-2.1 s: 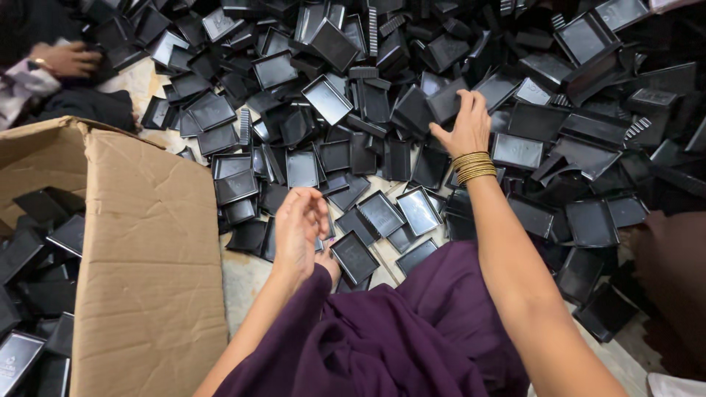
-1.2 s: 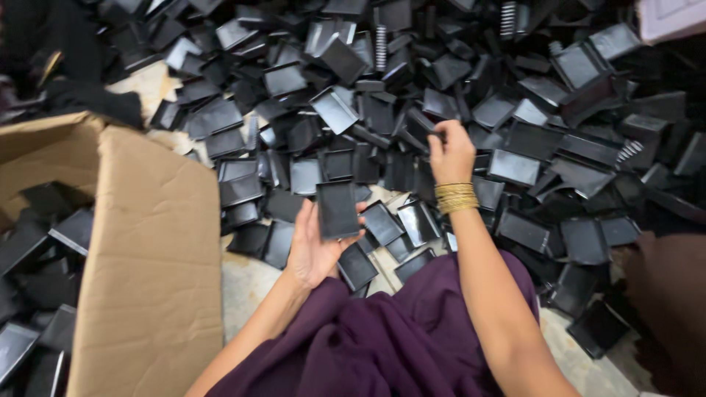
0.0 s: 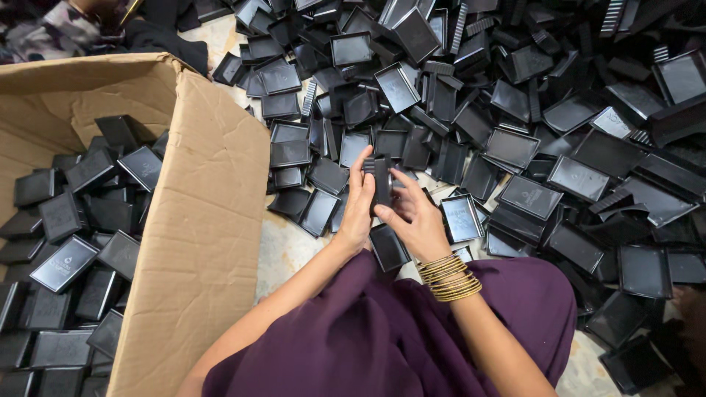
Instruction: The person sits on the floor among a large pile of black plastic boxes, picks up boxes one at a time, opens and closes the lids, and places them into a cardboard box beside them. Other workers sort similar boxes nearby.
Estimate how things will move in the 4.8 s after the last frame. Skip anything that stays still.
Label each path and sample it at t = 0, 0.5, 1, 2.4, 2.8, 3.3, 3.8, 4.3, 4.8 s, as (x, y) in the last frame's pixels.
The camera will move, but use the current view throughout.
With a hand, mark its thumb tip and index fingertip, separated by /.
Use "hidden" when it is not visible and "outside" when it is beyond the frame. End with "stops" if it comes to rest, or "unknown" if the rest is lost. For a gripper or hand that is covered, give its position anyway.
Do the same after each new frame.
black plastic box tray: hidden hidden hidden (391, 255) (358, 200) (338, 196) (358, 199) (353, 198) (365, 196)
black plastic box lid: hidden hidden hidden hidden hidden hidden (413, 175) (363, 193) (370, 192)
left hand: (367, 174)/(369, 148) (377, 181)/(377, 154) (371, 180)/(359, 181) (369, 276)/(406, 251) (349, 192)/(344, 168) (320, 177)/(350, 172) (335, 178)/(356, 165) (336, 177)/(353, 159) (350, 174)/(361, 173)
right hand: (378, 211)/(394, 170) (373, 216)/(393, 172) (388, 208)/(395, 190) (459, 181)/(462, 173) (379, 211)/(390, 187) (390, 197)/(390, 189) (400, 193)/(425, 169) (360, 218)/(373, 173) (367, 220)/(377, 171)

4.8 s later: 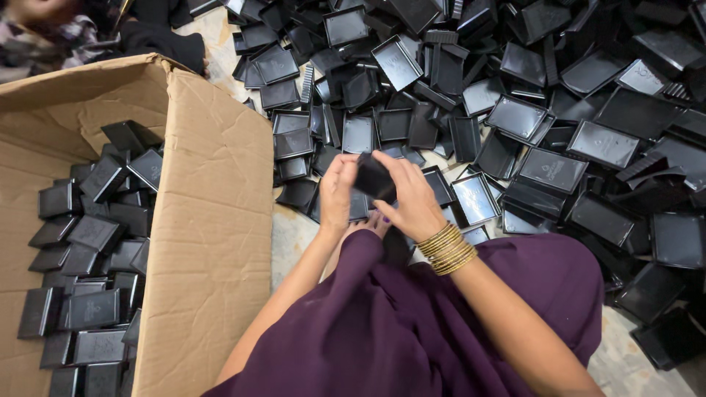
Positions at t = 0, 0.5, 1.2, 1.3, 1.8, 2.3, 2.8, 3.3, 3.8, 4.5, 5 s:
black plastic box tray: hidden hidden (387, 169) (384, 170) (364, 175) (380, 196) (338, 189) (353, 192) (355, 185) (364, 181) hidden
black plastic box lid: hidden hidden hidden hidden hidden hidden (380, 176) (368, 185) (361, 182) (366, 175) hidden
left hand: (352, 159)/(364, 158) (363, 174)/(348, 181) (368, 160)/(346, 128) (385, 165)/(365, 134) (339, 143)/(363, 134) (363, 176)/(362, 159) (320, 161)/(341, 154) (336, 165)/(348, 153) (326, 163)/(344, 146) (357, 176)/(351, 173) (376, 228)/(371, 216)
right hand: (375, 205)/(381, 154) (378, 203)/(381, 183) (400, 196)/(400, 188) (390, 207)/(387, 195) (388, 217)/(393, 207) (401, 175)/(407, 165) (374, 202)/(387, 167) (361, 213)/(371, 161) (355, 214)/(371, 161) (382, 199)/(381, 183) (586, 118)/(621, 101)

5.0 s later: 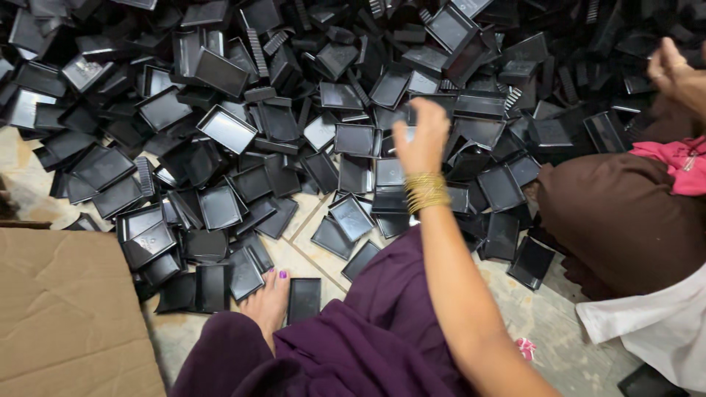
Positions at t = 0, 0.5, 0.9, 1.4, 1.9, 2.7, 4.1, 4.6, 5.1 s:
black plastic box tray: hidden (398, 82) (245, 224) (268, 246) (263, 249) (220, 244) (227, 249) (222, 252) (230, 248)
black plastic box lid: hidden hidden hidden hidden hidden (253, 257) (247, 252) (245, 249) (235, 244)
left hand: (283, 281)/(275, 271) (186, 244)/(184, 222) (247, 212)/(250, 207) (238, 227)/(261, 214) (239, 230)/(259, 217) (227, 238)/(219, 224) (229, 199)/(224, 184) (220, 205)/(216, 190) (206, 212)/(201, 197)
right hand: (398, 122)/(414, 102) (395, 93)/(442, 59) (278, 234)/(267, 213) (367, 143)/(368, 125) (356, 165)/(364, 151) (264, 278)/(254, 240) (254, 282)/(237, 226) (246, 282)/(236, 225) (251, 274)/(247, 231)

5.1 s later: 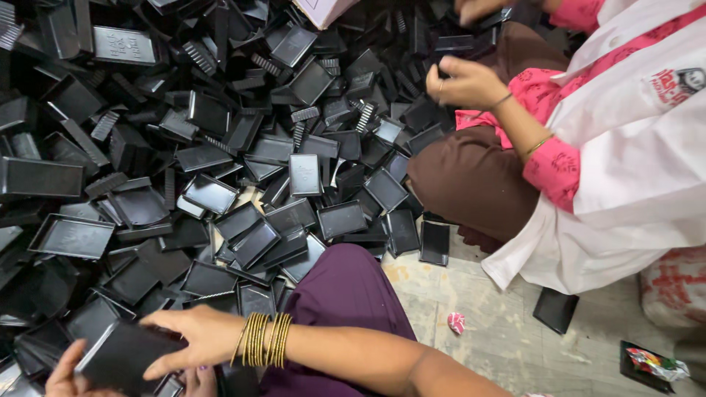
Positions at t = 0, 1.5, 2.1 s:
left hand: (82, 334)/(70, 320) (213, 372)/(210, 355) (158, 307)/(152, 292)
right hand: (154, 384)/(138, 335) (206, 310)/(197, 276) (210, 261)/(215, 258)

